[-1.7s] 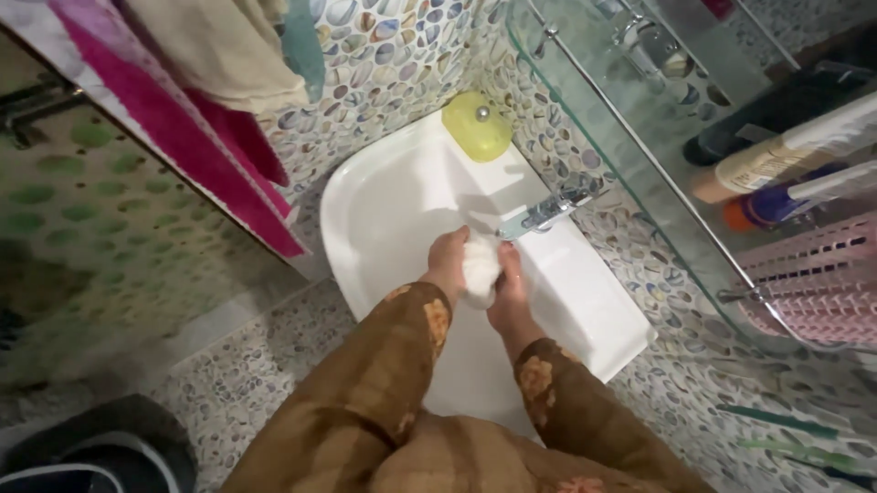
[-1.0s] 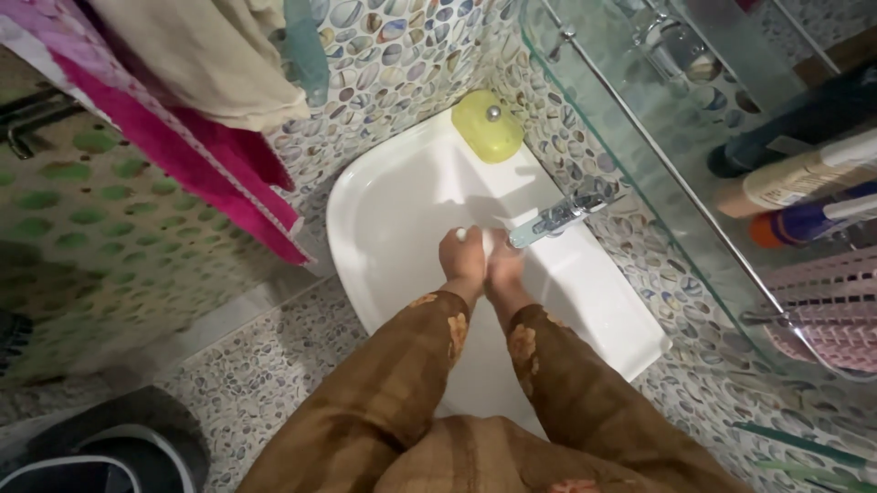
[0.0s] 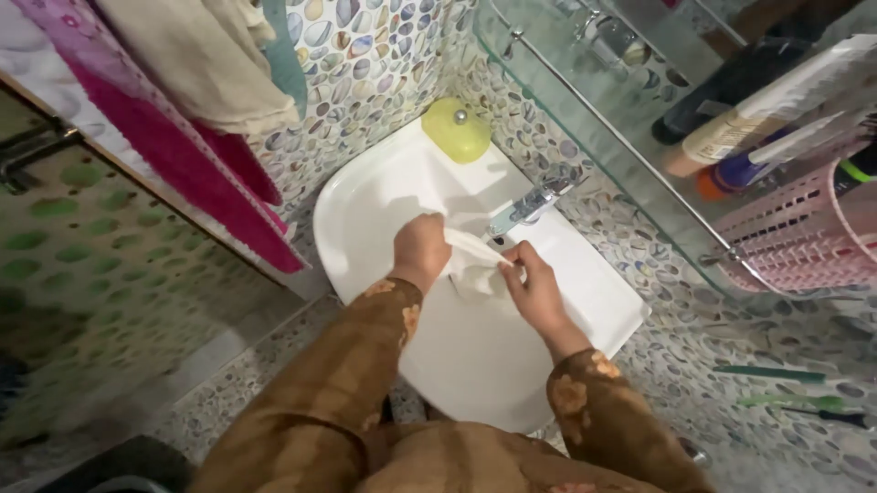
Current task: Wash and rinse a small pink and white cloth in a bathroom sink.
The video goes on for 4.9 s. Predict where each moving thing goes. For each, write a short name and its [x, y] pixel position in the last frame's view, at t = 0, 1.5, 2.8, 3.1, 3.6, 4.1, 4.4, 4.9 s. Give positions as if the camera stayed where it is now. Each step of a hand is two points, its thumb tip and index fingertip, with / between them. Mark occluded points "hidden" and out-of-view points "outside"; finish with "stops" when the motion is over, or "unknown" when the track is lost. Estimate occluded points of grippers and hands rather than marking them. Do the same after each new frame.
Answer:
small white cloth: [476, 263] [667, 419] outside outside outside [555, 378] [539, 322] [516, 279]
yellow-green soap bar: hidden outside outside outside outside outside [713, 316] [586, 326]
chrome faucet handle: [544, 196] [544, 196] [544, 196] [544, 196] [544, 196] [544, 196] [605, 228] [617, 211]
left hand: [445, 241]/[445, 233] [673, 393]/[699, 393] outside outside outside [543, 349]/[561, 333] [528, 292]/[545, 291] [510, 253]/[517, 262]
right hand: [502, 263]/[509, 263] outside/[765, 475] outside outside outside [624, 475]/[618, 468] [635, 277]/[623, 270] [563, 289]/[547, 294]

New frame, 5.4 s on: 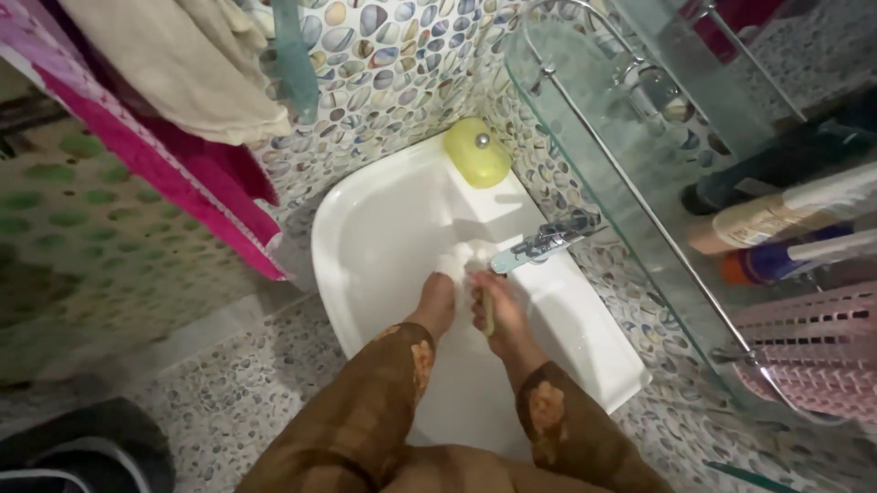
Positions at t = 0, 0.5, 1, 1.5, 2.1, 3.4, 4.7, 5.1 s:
small white cloth: [463, 263] [465, 277] [416, 332] [394, 345] [420, 383] [458, 342] [439, 351] [449, 353]
yellow-green soap bar: [488, 310] [555, 284] [448, 313] [397, 404] [463, 372] [518, 405] hidden hidden
chrome faucet handle: [563, 230] [561, 229] [564, 251] stops
left hand: [451, 261]/[466, 264] [453, 254]/[469, 259] [404, 302]/[438, 287] [398, 307]/[439, 303] [410, 327]/[449, 324] [401, 330]/[416, 292] [426, 304]/[449, 311] [437, 310]/[459, 316]
right hand: [480, 277]/[478, 285] [535, 269]/[555, 219] [432, 284]/[428, 273] [408, 341]/[392, 327] [455, 304]/[444, 283] [515, 350]/[500, 324] [448, 314]/[437, 311] [464, 320]/[451, 307]

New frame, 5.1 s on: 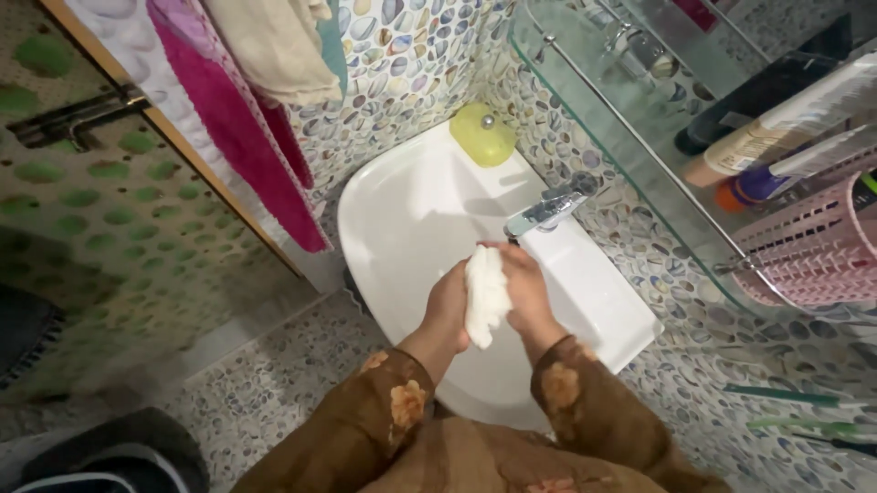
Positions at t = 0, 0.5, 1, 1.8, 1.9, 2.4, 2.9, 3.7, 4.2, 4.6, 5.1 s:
small white cloth: [484, 293] [493, 285] [485, 286] [478, 290] [486, 296] [486, 279] [468, 307] [475, 292] [447, 269] [487, 286] [464, 287]
yellow-green soap bar: hidden [543, 292] [523, 256] hidden hidden hidden [484, 275] [495, 271] [481, 268] [511, 307] [505, 305]
left hand: [470, 257]/[489, 263] [439, 249]/[443, 249] [461, 262]/[478, 261] [456, 245]/[480, 254] [461, 247]/[485, 256] [449, 246]/[477, 263] [459, 265]/[485, 264] [455, 253]/[466, 266] [428, 248]/[460, 261] [449, 247]/[476, 250] [449, 260]/[459, 261]
right hand: [493, 262]/[481, 253] [529, 257]/[507, 250] [501, 255]/[499, 244] [493, 262]/[487, 253] [502, 266]/[482, 260] [496, 257]/[493, 245] [475, 274]/[472, 263] [475, 270]/[475, 261] [467, 280]/[457, 272] [517, 262]/[498, 255] [475, 263]/[471, 262]

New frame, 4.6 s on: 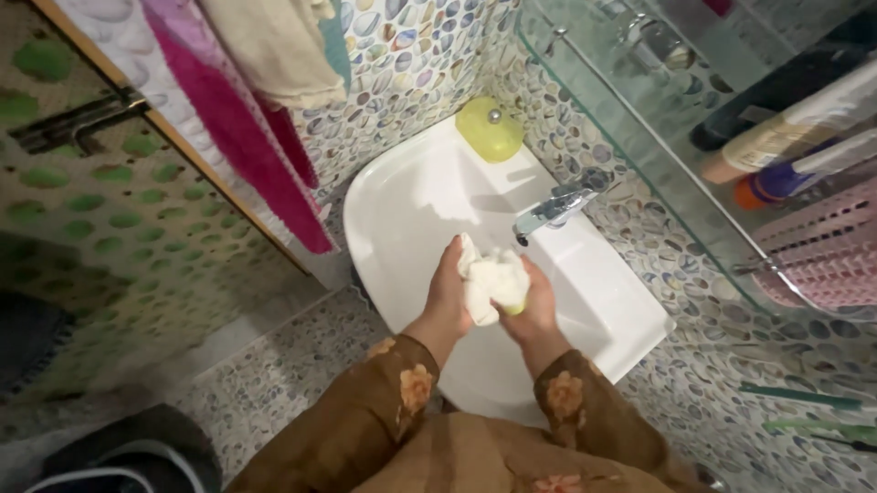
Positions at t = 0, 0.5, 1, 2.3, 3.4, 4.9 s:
small white cloth: [491, 283] [467, 285] [474, 289] outside outside [806, 478]
yellow-green soap bar: [514, 307] [506, 303] [499, 300] outside outside outside
left hand: [450, 244]/[478, 247] [451, 258]/[462, 258] [457, 255]/[468, 256] outside outside [841, 487]/[841, 479]
right hand: [521, 258]/[501, 252] [477, 261]/[473, 260] [506, 272]/[489, 264] outside outside [827, 436]/[797, 423]

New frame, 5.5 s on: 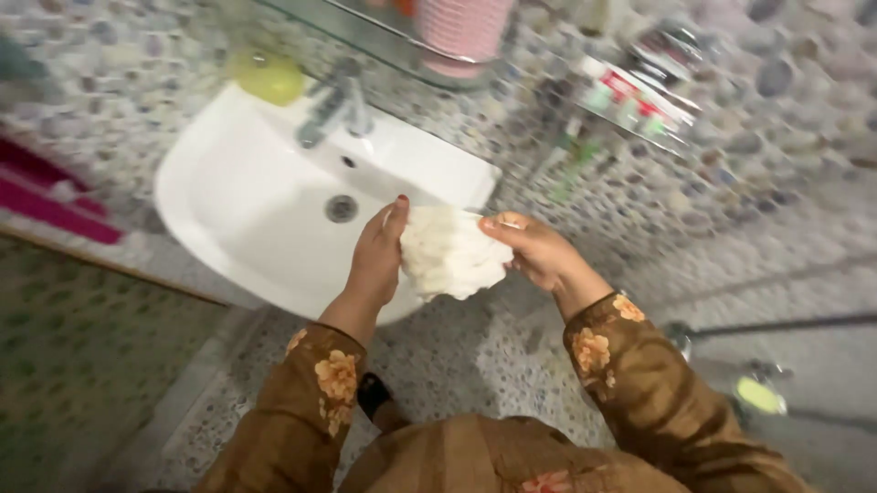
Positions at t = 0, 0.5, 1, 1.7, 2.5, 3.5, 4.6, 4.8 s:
small white cloth: [454, 252] [356, 258] [310, 228] [342, 257] [574, 334] [610, 354] [537, 356] [517, 354]
left hand: [397, 203]/[408, 208] [311, 255]/[295, 224] [280, 243]/[261, 224] [306, 178]/[355, 200] [544, 282]/[551, 301] [587, 331]/[599, 335] [528, 310]/[558, 318] [500, 293]/[513, 294]
right hand: [487, 221]/[486, 231] [388, 191]/[383, 201] [342, 165]/[324, 177] [328, 243]/[338, 245] [575, 317]/[575, 331] [625, 332]/[626, 330] [565, 319]/[531, 304] [552, 336]/[523, 306]

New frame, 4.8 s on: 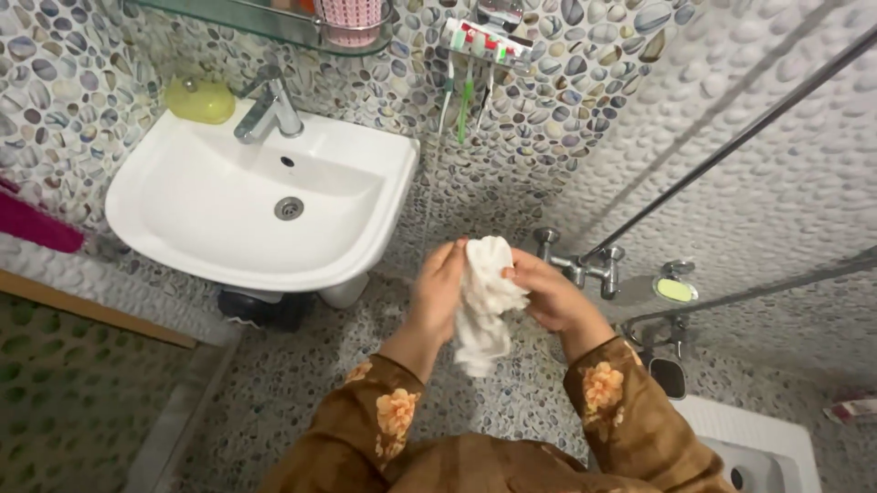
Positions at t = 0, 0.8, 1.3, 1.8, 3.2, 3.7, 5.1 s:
small white cloth: [486, 299] [449, 328] [405, 311] [404, 294] [378, 172] [337, 191] [289, 213]
chrome faucet handle: [262, 78] [262, 78] [262, 78] [262, 78] [262, 78] [262, 78] [262, 98]
left hand: [460, 245]/[474, 249] [433, 279]/[451, 281] [391, 256]/[407, 271] [369, 251]/[388, 257] [364, 160]/[397, 163] [278, 189]/[305, 182] [262, 204]/[271, 209]
right hand: [511, 268]/[483, 253] [429, 273]/[435, 289] [405, 259]/[406, 287] [429, 245]/[402, 261] [348, 212]/[348, 202] [349, 149]/[347, 158] [266, 116]/[265, 122]

